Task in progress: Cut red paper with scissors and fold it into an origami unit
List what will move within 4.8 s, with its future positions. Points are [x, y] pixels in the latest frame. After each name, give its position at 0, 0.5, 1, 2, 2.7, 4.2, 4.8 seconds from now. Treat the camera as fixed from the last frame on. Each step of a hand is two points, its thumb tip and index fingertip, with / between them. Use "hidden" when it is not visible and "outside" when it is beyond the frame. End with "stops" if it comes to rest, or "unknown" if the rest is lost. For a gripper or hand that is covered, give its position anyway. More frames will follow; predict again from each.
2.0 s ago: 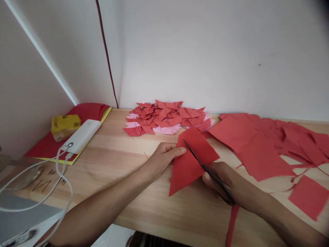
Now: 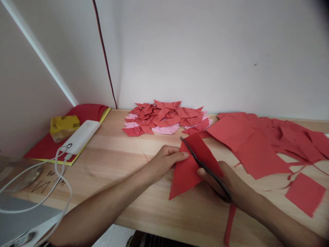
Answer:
black scissors: [207, 171] [276, 132] [283, 123] [265, 142] stops
folded red paper triangle: [186, 172] [183, 171] [185, 163] [185, 162] [193, 150] [191, 151] [194, 155]
red paper offcut: [205, 152] [288, 111] hidden hidden hidden hidden hidden
left hand: [192, 155]/[190, 164] [189, 152]/[186, 161] [186, 146]/[186, 155] [188, 149]/[189, 154] [197, 162]/[200, 153] [198, 159]/[198, 157] [197, 164]/[196, 161]
right hand: [193, 173]/[214, 189] [303, 116]/[254, 134] [263, 117]/[262, 130] [201, 165]/[195, 163] [207, 151]/[210, 159] [202, 152]/[205, 159] [195, 163]/[200, 168]

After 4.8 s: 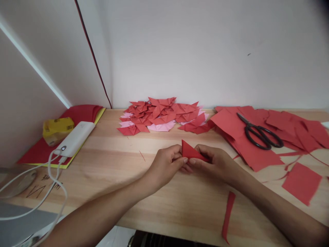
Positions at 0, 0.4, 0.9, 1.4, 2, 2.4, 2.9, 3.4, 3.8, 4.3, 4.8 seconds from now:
left hand: [192, 159]/[192, 157] [191, 159]/[191, 161] [188, 161]/[188, 165] [187, 159]/[188, 164] [185, 157]/[184, 162] [185, 157]/[183, 160] [188, 157]/[184, 160] [191, 165]/[186, 170] [192, 161]/[185, 167] [191, 158]/[185, 162] [188, 153]/[182, 156]
right hand: [190, 159]/[196, 164] [191, 160]/[199, 166] [193, 157]/[202, 164] [194, 156]/[201, 166] [194, 157]/[202, 167] [193, 157]/[201, 167] [194, 155]/[207, 165] [191, 163]/[195, 168] [191, 159]/[200, 169] [191, 160]/[205, 169] [194, 161]/[204, 170]

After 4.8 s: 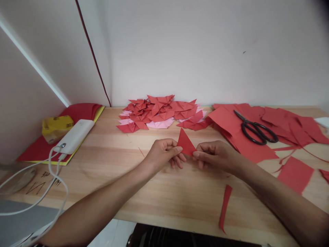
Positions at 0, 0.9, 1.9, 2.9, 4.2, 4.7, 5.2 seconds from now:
folded red paper triangle: [186, 144] [186, 155] [186, 161] [189, 156] [199, 156] [193, 158] [191, 160]
left hand: [186, 147]/[180, 152] [184, 147]/[181, 154] [188, 149]/[183, 155] [188, 151]/[186, 155] [194, 156]/[187, 163] [191, 152]/[185, 160] [188, 149]/[187, 156]
right hand: [192, 156]/[201, 165] [194, 145]/[202, 155] [191, 149]/[201, 162] [193, 146]/[200, 156] [196, 142]/[208, 152] [193, 145]/[205, 156] [191, 147]/[206, 160]

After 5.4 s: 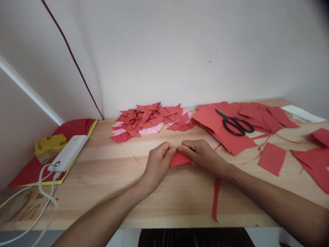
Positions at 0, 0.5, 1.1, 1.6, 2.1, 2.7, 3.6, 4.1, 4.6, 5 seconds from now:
folded red paper triangle: [179, 159] [174, 151] [181, 149] [184, 150] [188, 144] [182, 156] [182, 154] [183, 151] [181, 153] [181, 154]
left hand: [175, 148]/[177, 156] [168, 142]/[167, 150] [177, 149]/[174, 160] [177, 152]/[170, 163] [177, 152]/[171, 164] [180, 154]/[180, 156] [177, 154]/[176, 143] [176, 153]/[175, 138] [176, 153]/[176, 139] [178, 155]/[179, 141]
right hand: [177, 147]/[191, 157] [184, 138]/[189, 151] [183, 140]/[195, 153] [184, 140]/[192, 148] [190, 132]/[201, 142] [181, 144]/[194, 154] [180, 142]/[178, 155] [182, 141]/[170, 147] [177, 159]/[173, 151] [177, 155]/[178, 153]

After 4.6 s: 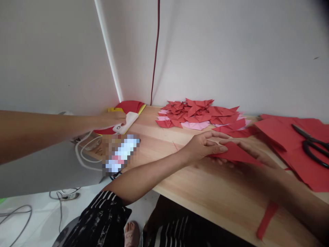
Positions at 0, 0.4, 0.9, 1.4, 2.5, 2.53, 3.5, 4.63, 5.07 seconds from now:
folded red paper triangle: [235, 153] [235, 155] [224, 153] [212, 141] [218, 141] [219, 141] [221, 144] [223, 148] [227, 148]
left hand: [231, 150]/[230, 138] [234, 153]/[234, 142] [230, 157]/[231, 140] [222, 146]/[222, 144] [224, 143]/[227, 143] [224, 143]/[227, 143] [230, 147]/[234, 148] [234, 153]/[227, 148] [224, 142]/[219, 137]
right hand: [230, 157]/[222, 149] [232, 153]/[228, 153] [230, 149]/[230, 157] [228, 154]/[222, 148] [231, 147]/[232, 152] [231, 146]/[233, 152] [232, 147]/[237, 155] [232, 149]/[236, 156] [235, 148]/[245, 157]

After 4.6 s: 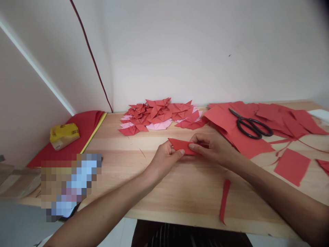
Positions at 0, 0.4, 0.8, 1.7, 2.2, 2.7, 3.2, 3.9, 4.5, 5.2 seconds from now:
folded red paper triangle: [183, 146] [185, 145] [186, 146] [183, 150] [181, 152] [177, 148] [173, 140] stops
smartphone: [76, 186] [76, 186] [76, 186] [100, 151] [104, 134] stops
left hand: [190, 150]/[187, 144] [180, 141]/[178, 135] [133, 168]/[125, 139] [100, 162]/[83, 150] [114, 136]/[102, 125] [178, 155]/[177, 145] [170, 150]/[170, 138] [171, 145]/[172, 143] [171, 147]/[171, 151] [172, 144]/[169, 148]
right hand: [190, 145]/[195, 151] [192, 143]/[201, 149] [193, 144]/[203, 150] [189, 148]/[196, 154] [186, 149]/[192, 153] [180, 143]/[186, 149] [177, 139]/[179, 141] [177, 137]/[178, 140] [182, 144]/[181, 146] [181, 142]/[183, 147]

